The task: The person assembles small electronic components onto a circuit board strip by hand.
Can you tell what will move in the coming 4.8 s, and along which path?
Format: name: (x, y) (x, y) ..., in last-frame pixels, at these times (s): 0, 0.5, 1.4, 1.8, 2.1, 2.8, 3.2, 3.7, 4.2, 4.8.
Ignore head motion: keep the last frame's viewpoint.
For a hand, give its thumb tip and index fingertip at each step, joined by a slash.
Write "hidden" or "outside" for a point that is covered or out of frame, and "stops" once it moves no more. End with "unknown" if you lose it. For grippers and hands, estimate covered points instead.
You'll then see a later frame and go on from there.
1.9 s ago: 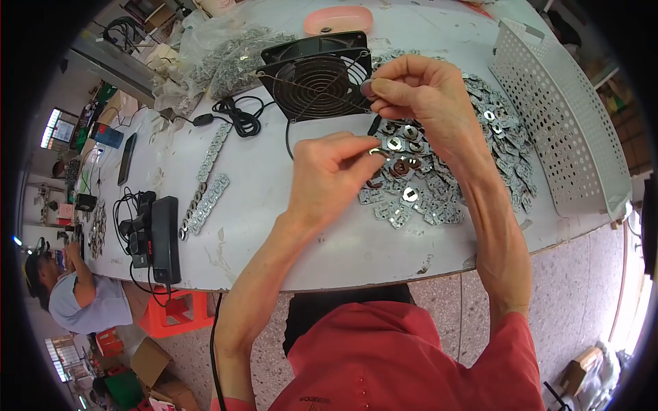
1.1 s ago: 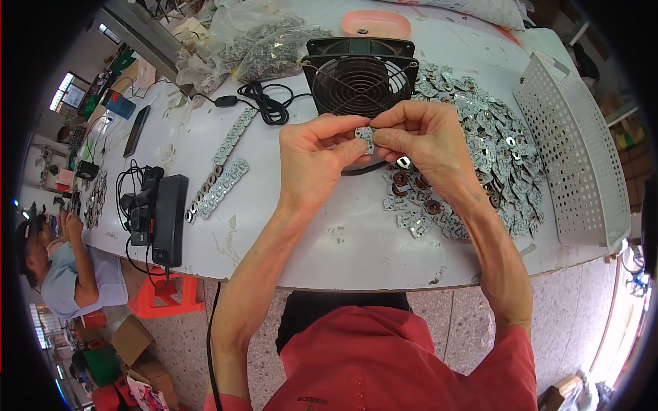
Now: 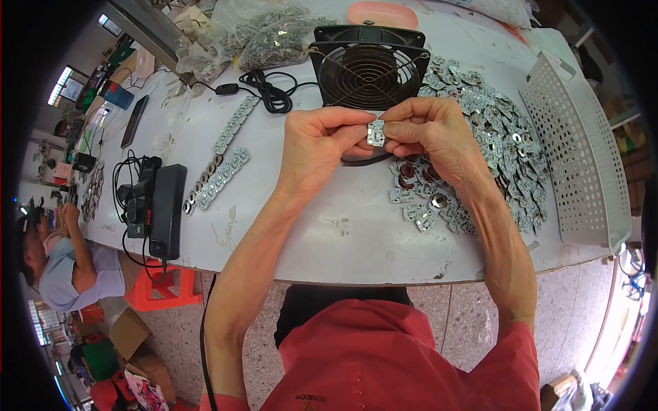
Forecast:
small white circuit board: (376, 133) (377, 130) (379, 119) (376, 121) (377, 121) (374, 127) (375, 126) (377, 125) (376, 121) (379, 116)
left hand: (363, 126)/(372, 115) (365, 125)/(372, 115) (369, 132)/(371, 113) (366, 131)/(367, 118) (369, 133)/(369, 97) (364, 123)/(368, 113) (365, 122)/(370, 113) (366, 120)/(370, 111) (373, 125)/(374, 110) (363, 113)/(370, 109)
right hand: (388, 128)/(383, 124) (389, 125)/(383, 121) (392, 116)/(388, 111) stops

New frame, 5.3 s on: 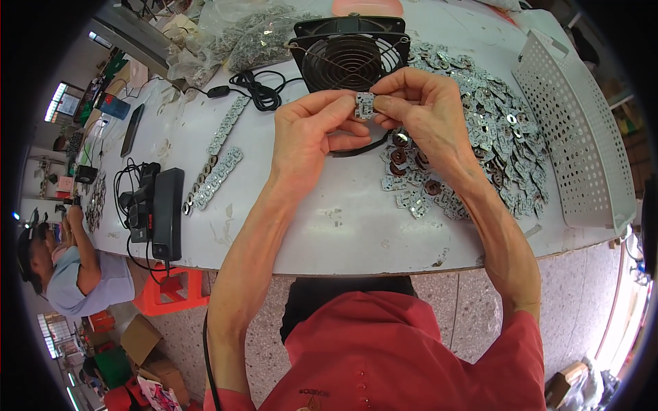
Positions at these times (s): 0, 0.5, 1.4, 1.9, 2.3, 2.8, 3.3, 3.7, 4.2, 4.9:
white circuit board strip: (227, 124) (227, 124) (217, 129) (294, 121) (306, 93) (324, 115) (329, 126) (326, 135) (323, 118) (320, 95)
coin cell battery: hidden (416, 66) (382, 93) (354, 121) (365, 113) (387, 82) (372, 105) hidden hidden hidden
left hand: (352, 105)/(359, 101) (382, 135)/(389, 116) (206, 141)/(202, 131) (282, 137)/(282, 117) (295, 105)/(293, 83) (320, 125)/(324, 119) (317, 140)/(320, 134) (312, 144)/(323, 132) (315, 126)/(322, 110) (325, 95)/(339, 89)
right hand: (379, 101)/(372, 96) (424, 62)/(419, 57) (388, 87)/(382, 84) (356, 120)/(348, 106) (368, 111)/(365, 106) (391, 81)/(383, 73) (377, 106)/(370, 99) (371, 126)/(364, 112) (371, 112)/(366, 104) (380, 93)/(376, 87)

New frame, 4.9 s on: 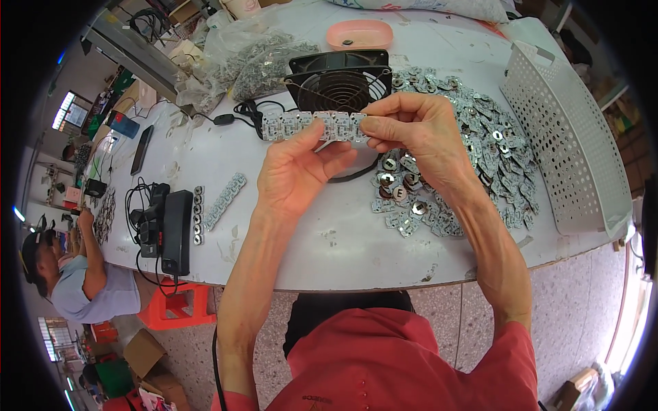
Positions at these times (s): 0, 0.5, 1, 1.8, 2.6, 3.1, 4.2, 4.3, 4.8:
white circuit board strip: (314, 126) (301, 136) (304, 136) (296, 137) (310, 137) (308, 135) (300, 144) (312, 148) (355, 144)
left hand: (317, 126)/(330, 120) (334, 134)/(339, 123) (317, 132)/(324, 123) (316, 131)/(327, 125) (339, 138)/(340, 131) (337, 134)/(338, 127) (332, 146)/(333, 141) (340, 147)/(340, 143) (383, 154)/(381, 144)
right hand: (366, 122)/(363, 117) (360, 134)/(353, 123) (359, 135)/(353, 127) (363, 125)/(355, 121) (367, 136)/(361, 133) (366, 135)/(359, 129) (355, 138)/(353, 133) (357, 138)/(353, 134) (392, 101)/(387, 97)

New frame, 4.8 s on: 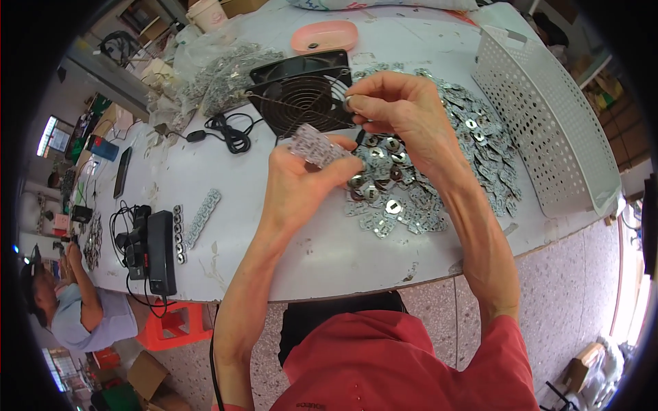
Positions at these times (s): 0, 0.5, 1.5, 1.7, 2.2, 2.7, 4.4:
white circuit board strip: (323, 150) (278, 141) (276, 156) (275, 156) (280, 160) (294, 161) (281, 155)
left hand: (351, 157)/(349, 147) (288, 136)/(299, 130) (299, 144)/(305, 139) (299, 143)/(306, 141) (307, 149)/(309, 138) (316, 145)/(315, 139) (302, 147)/(307, 144)
right hand: (356, 102)/(350, 98) (324, 141)/(323, 136) (325, 143)/(324, 141) stops

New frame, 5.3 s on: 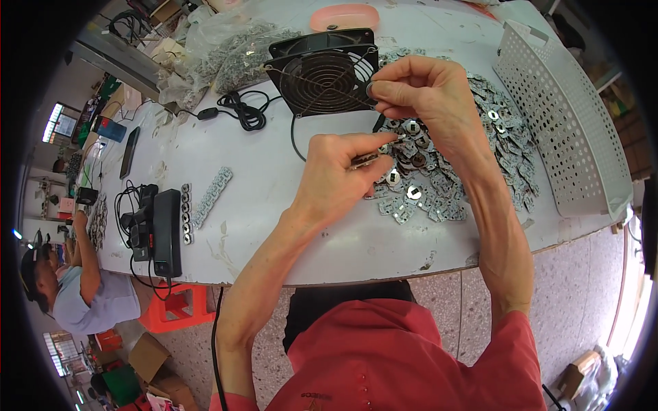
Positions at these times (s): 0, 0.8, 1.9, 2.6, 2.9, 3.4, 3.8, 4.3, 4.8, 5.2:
white circuit board strip: (367, 157) (312, 129) (307, 138) (300, 133) (302, 136) stops
coin cell battery: (370, 90) (350, 118) hidden hidden hidden hidden hidden hidden hidden hidden
left hand: (384, 161)/(390, 144) (331, 119)/(337, 109) (331, 127)/(334, 117) (332, 125)/(339, 112) (334, 125)/(340, 113) (336, 124)/(342, 113) (335, 121)/(341, 110) (334, 124)/(339, 112) (334, 126)/(340, 114) (335, 129)/(341, 118)
right hand: (383, 83)/(380, 81) (353, 114)/(351, 111) (347, 126)/(342, 122) (354, 121)/(350, 117) (355, 120)/(350, 118) (355, 119)/(351, 118) (355, 117)/(352, 113) (356, 119)/(352, 113) (357, 120)/(351, 116) (357, 124)/(351, 123)

